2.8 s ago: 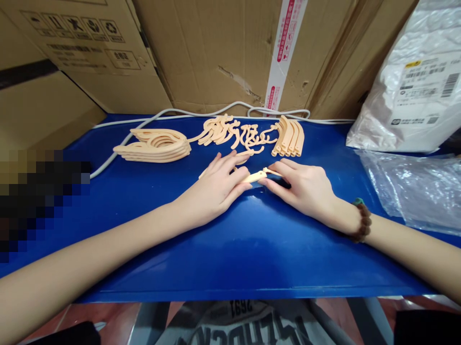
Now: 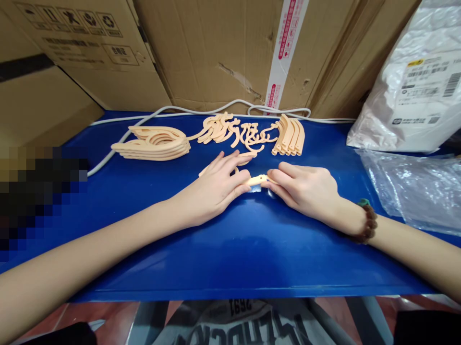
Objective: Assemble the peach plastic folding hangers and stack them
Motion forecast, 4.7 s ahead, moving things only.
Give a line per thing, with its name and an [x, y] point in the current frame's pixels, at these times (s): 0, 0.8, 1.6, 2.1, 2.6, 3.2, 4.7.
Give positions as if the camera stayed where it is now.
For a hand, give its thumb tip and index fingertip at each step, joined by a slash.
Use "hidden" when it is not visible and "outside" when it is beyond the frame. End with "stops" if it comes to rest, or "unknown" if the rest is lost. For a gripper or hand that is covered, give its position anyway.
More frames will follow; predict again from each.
peach plastic folding hanger: [250, 179] [250, 178] [250, 178] [251, 177] [250, 178] [251, 179] [252, 190]
left hand: [250, 187]/[247, 188] [251, 185]/[248, 186] [251, 185]/[247, 186] [250, 185]/[248, 186] [251, 185]/[249, 186] [251, 185]/[249, 188] [250, 196]/[250, 199]
right hand: [265, 185]/[273, 180] [263, 181]/[270, 186] [261, 181]/[269, 185] [263, 181]/[271, 184] [262, 181]/[270, 183] [264, 183]/[274, 181] [263, 196]/[273, 189]

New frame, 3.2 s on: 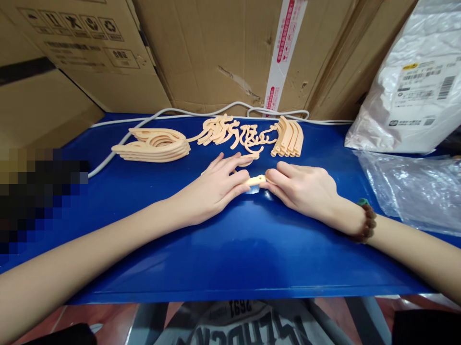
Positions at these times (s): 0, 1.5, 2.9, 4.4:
peach plastic folding hanger: [250, 180] [251, 191] [242, 196] [243, 185]
left hand: [250, 186]/[249, 189] [249, 197]/[249, 200] [246, 190]/[247, 174] [232, 172]/[246, 167]
right hand: [263, 185]/[273, 182] [262, 197]/[272, 190] [256, 222]/[262, 194] [274, 179]/[262, 175]

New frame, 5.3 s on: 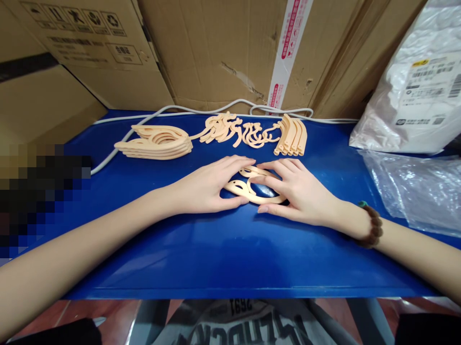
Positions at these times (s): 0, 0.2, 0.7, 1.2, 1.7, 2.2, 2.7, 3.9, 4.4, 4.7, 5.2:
peach plastic folding hanger: [250, 187] [250, 187] [247, 185] [246, 181] [242, 180] [149, 112] [153, 127] [156, 131] stops
left hand: [247, 200]/[256, 163] [248, 202]/[256, 165] [244, 203]/[250, 162] [236, 197]/[253, 159] [240, 196]/[254, 157] [162, 130]/[158, 97] [153, 140]/[160, 116] [154, 148]/[158, 118] [148, 152]/[155, 110] unknown
right hand: [258, 213]/[251, 181] [257, 213]/[250, 180] [258, 209]/[256, 170] [260, 201]/[259, 164] [260, 208]/[260, 156] [259, 207]/[251, 173] [259, 206]/[253, 182] [260, 206]/[253, 182] [259, 205]/[253, 182] [259, 205]/[253, 182] [262, 199]/[258, 184]

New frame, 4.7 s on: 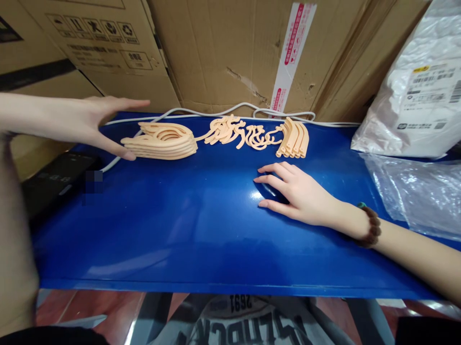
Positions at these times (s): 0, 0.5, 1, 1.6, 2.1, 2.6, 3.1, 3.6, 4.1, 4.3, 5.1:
curved peach hanger arm: hidden hidden hidden hidden [303, 138] [309, 136] [281, 184] [278, 193] [233, 195] [238, 185] [239, 187]
curved peach hanger arm: hidden hidden hidden hidden [307, 138] [313, 135] [289, 185] [285, 188] [288, 175] [288, 175] [289, 185]
right hand: [261, 205]/[255, 183] [263, 199]/[260, 185] [264, 199]/[261, 187] [275, 173]/[275, 169] [299, 132]/[309, 126] [307, 130]/[315, 123] [282, 186]/[282, 170] [277, 186]/[280, 183] [284, 176]/[288, 175] [284, 176]/[288, 175] [264, 125]/[264, 129]

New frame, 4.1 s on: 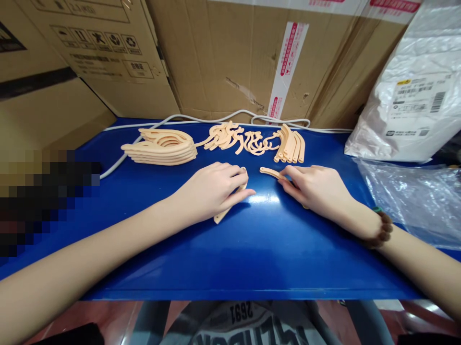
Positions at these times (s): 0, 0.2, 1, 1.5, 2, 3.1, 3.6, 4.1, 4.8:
curved peach hanger arm: [232, 199] [237, 190] [238, 191] [239, 186] [235, 174] [222, 174] [226, 177] [226, 176] [221, 174]
curved peach hanger arm: [285, 180] [285, 180] [287, 190] stops
peach plastic hanger hook: hidden hidden hidden [254, 136] [262, 151] [270, 152] [268, 152] [269, 152] [273, 155]
left hand: [252, 192]/[244, 187] [249, 193]/[247, 185] [253, 188]/[244, 180] [243, 184]/[241, 186] [244, 175]/[239, 173] [244, 177]/[242, 177] [246, 180]/[246, 182] [245, 179]/[246, 179] [247, 181]/[242, 181]
right hand: [281, 180]/[285, 180] [282, 181]/[286, 180] [261, 132]/[261, 135] [255, 136]/[253, 136] [259, 158]/[261, 160] [262, 163]/[264, 150] [260, 163]/[259, 153] [261, 163]/[261, 153] [261, 167]/[269, 155]

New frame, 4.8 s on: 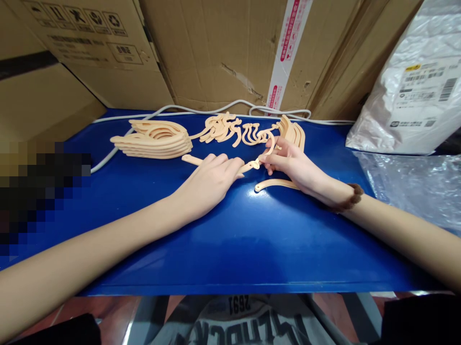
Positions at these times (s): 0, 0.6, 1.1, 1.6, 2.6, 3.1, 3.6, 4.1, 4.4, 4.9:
curved peach hanger arm: [218, 168] [217, 169] [217, 170] [217, 181] [223, 188] [223, 190] [223, 193] [223, 192] [224, 191] [229, 191]
curved peach hanger arm: [285, 183] [285, 183] [285, 183] [287, 185] [287, 192] [282, 180] [282, 179] [282, 181] [282, 182] [282, 186]
peach plastic hanger hook: [272, 147] [271, 149] [270, 149] [258, 143] [253, 142] [257, 145] [261, 149] stops
left hand: [244, 174]/[239, 174] [242, 176]/[244, 166] [240, 177]/[246, 165] [254, 168]/[254, 168] [254, 162]/[257, 158] [255, 162]/[261, 159] [258, 167]/[265, 168] [257, 169]/[262, 173] stops
right hand: [259, 160]/[267, 147] [259, 162]/[268, 150] [255, 165]/[268, 155] [275, 187]/[265, 178] [271, 196]/[276, 191] [267, 185]/[271, 181] [267, 184]/[271, 182] [266, 187]/[269, 183] stops

